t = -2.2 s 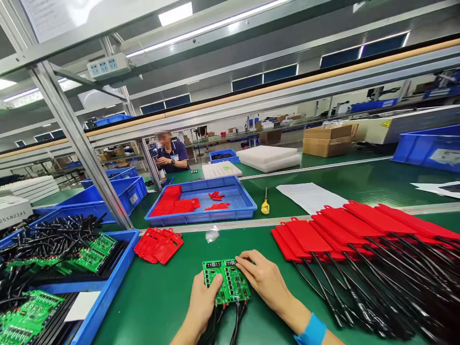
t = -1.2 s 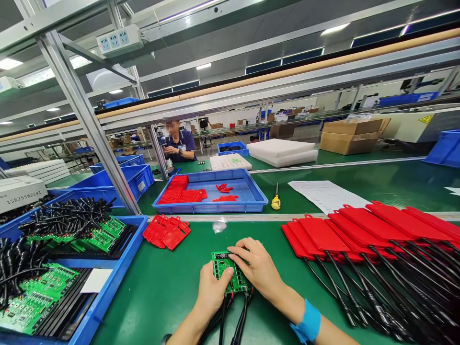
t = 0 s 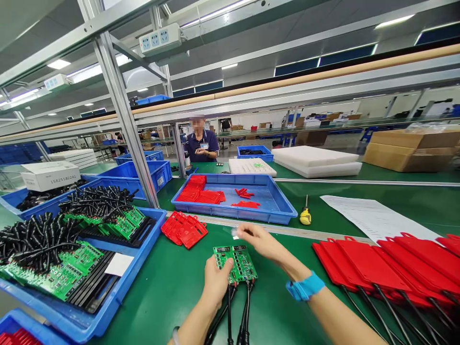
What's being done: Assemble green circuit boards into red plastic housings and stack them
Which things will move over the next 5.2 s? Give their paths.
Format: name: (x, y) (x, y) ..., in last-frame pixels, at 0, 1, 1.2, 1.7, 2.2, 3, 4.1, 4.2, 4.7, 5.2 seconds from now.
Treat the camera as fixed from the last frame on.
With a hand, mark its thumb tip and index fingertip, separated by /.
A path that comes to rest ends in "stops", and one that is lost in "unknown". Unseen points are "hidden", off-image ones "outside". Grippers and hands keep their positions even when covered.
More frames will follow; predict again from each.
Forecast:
green circuit board with black cables: (244, 263) (258, 275) (257, 272) (263, 262) (273, 255) (249, 275) (255, 289) (250, 284) (235, 271) (235, 274)
green circuit board with black cables: (225, 264) (230, 272) (231, 272) (199, 263) (176, 257) stops
red plastic housing: hidden hidden hidden (174, 230) (222, 241) (244, 272) (251, 285) (247, 280) (232, 268) (232, 271)
left hand: (235, 256)/(234, 259) (239, 267)/(244, 260) (236, 261)/(240, 264) (188, 250)/(183, 231) (232, 240)/(221, 229) (252, 267)/(233, 243) (256, 273)/(259, 254) (251, 269)/(251, 249) (234, 258)/(229, 239) (233, 260)/(228, 242)
right hand: (236, 233)/(239, 240) (260, 267)/(257, 286) (259, 263)/(254, 287) (267, 278)/(264, 278) (300, 259)/(270, 262) (257, 299)/(248, 271) (260, 287)/(266, 315) (259, 288)/(268, 307) (257, 295)/(260, 307) (255, 295)/(254, 315)

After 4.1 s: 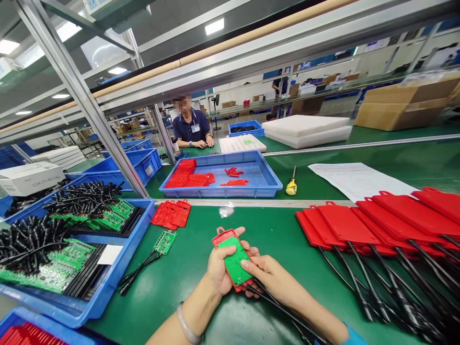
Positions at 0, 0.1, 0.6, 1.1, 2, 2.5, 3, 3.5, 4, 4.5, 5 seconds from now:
green circuit board with black cables: (236, 261) (232, 257) (218, 247) (218, 250) (215, 251) (218, 251) (215, 250) (215, 252) (216, 251) (219, 255) (216, 251)
red plastic housing: (233, 258) (229, 254) (215, 246) (216, 248) (213, 249) (215, 249) (212, 248) (213, 250) (213, 249) (215, 252) (213, 249)
left hand: (236, 247)/(241, 229) (232, 244)/(234, 225) (216, 236)/(212, 219) (216, 238)/(212, 222) (212, 239)/(209, 224) (216, 239)/(213, 224) (212, 238)/(210, 224) (213, 241)/(209, 227) (212, 242)/(209, 226) (217, 246)/(216, 228) (213, 241)/(213, 223)
right hand: (240, 258)/(246, 282) (240, 259)/(249, 274) (238, 266)/(241, 276) (235, 267)/(236, 283) (236, 272)/(231, 268) (234, 270)/(244, 291) (237, 271)/(233, 272) (237, 271)/(237, 285) (231, 266)/(236, 280) (228, 268)/(232, 282) (242, 263)/(238, 265)

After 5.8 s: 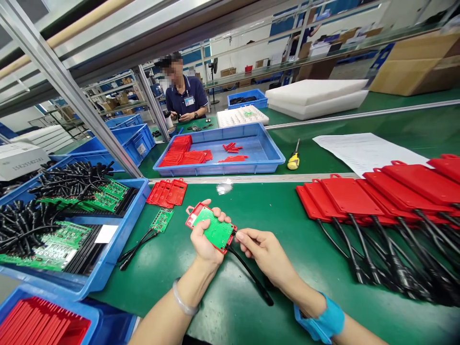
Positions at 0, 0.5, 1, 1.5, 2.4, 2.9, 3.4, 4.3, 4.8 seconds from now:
green circuit board with black cables: (214, 228) (217, 229) (239, 214) (240, 217) (256, 220) (256, 214) (254, 216) (236, 214) (237, 219)
red plastic housing: (211, 226) (214, 226) (238, 213) (240, 215) (257, 218) (257, 212) (255, 213) (236, 215) (237, 218)
left hand: (211, 220)/(208, 203) (216, 220)/(220, 201) (243, 226)/(242, 217) (246, 228)/(243, 221) (254, 232)/(238, 231) (254, 237)/(243, 223) (259, 241)/(246, 224) (243, 221)/(243, 217) (251, 233)/(244, 221)
right hand: (235, 232)/(236, 246) (235, 237)/(230, 237) (243, 225)/(243, 226) (241, 229)/(243, 228) (247, 224)/(244, 216) (251, 218)/(244, 216) (250, 220)/(244, 217) (246, 222)/(237, 217) (245, 232)/(240, 229)

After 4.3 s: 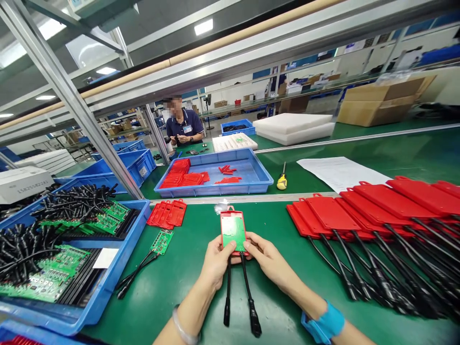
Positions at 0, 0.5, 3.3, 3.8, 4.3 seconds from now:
stack of flat red covers: (195, 178) (195, 178) (211, 179) (213, 178) (200, 183)
left hand: (240, 240)/(240, 237) (248, 252)/(241, 240) unknown
right hand: (242, 240)/(234, 236) (242, 251)/(238, 249) (204, 177)/(207, 177) (208, 179)/(210, 180) (196, 185)/(196, 183)

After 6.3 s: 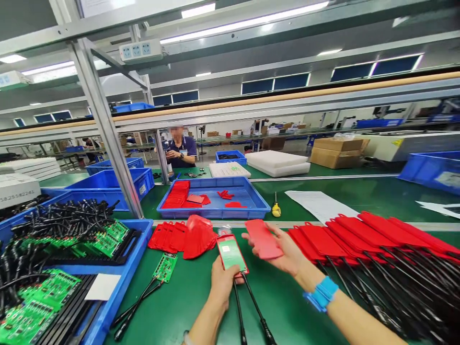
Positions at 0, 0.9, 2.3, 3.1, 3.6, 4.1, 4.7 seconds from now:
red plastic housing: (232, 256) (235, 254) (267, 279) (266, 277) (274, 276) (257, 278) (261, 282)
flat red plastic cover: (263, 240) (273, 286) (268, 281) (267, 278) (275, 278) (257, 275) (259, 280)
left hand: (241, 264)/(236, 256) (244, 267)/(239, 258) (257, 271)/(267, 278) (263, 278)/(268, 274) (262, 282)/(264, 266) (256, 285)/(256, 275) (265, 289)/(263, 290)
right hand: (262, 225)/(248, 229) (269, 292)/(253, 277) (266, 253)/(266, 258) (267, 253)/(258, 260) (269, 253)/(263, 260) (259, 262)/(251, 272) (267, 273)/(257, 274)

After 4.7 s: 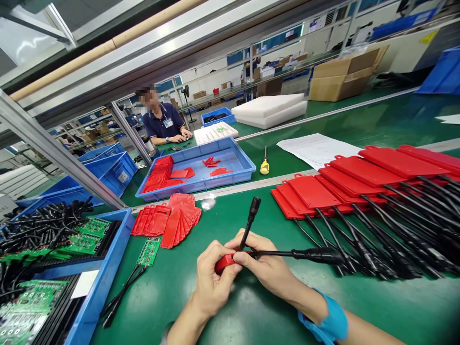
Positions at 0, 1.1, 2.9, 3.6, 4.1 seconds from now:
red plastic housing: (229, 262) (226, 245) (277, 206) (277, 206) hidden
flat red plastic cover: (227, 259) (226, 243) (276, 205) (276, 205) hidden
red plastic housing: (159, 219) (159, 219) (159, 219) (155, 219) (171, 212)
left hand: (238, 264)/(237, 264) (223, 255)/(226, 242) (133, 283)/(138, 263) (161, 224)/(161, 216) (165, 216)/(166, 206)
right hand: (234, 252)/(228, 250) (245, 265)/(234, 266) (232, 244)/(228, 232) unknown

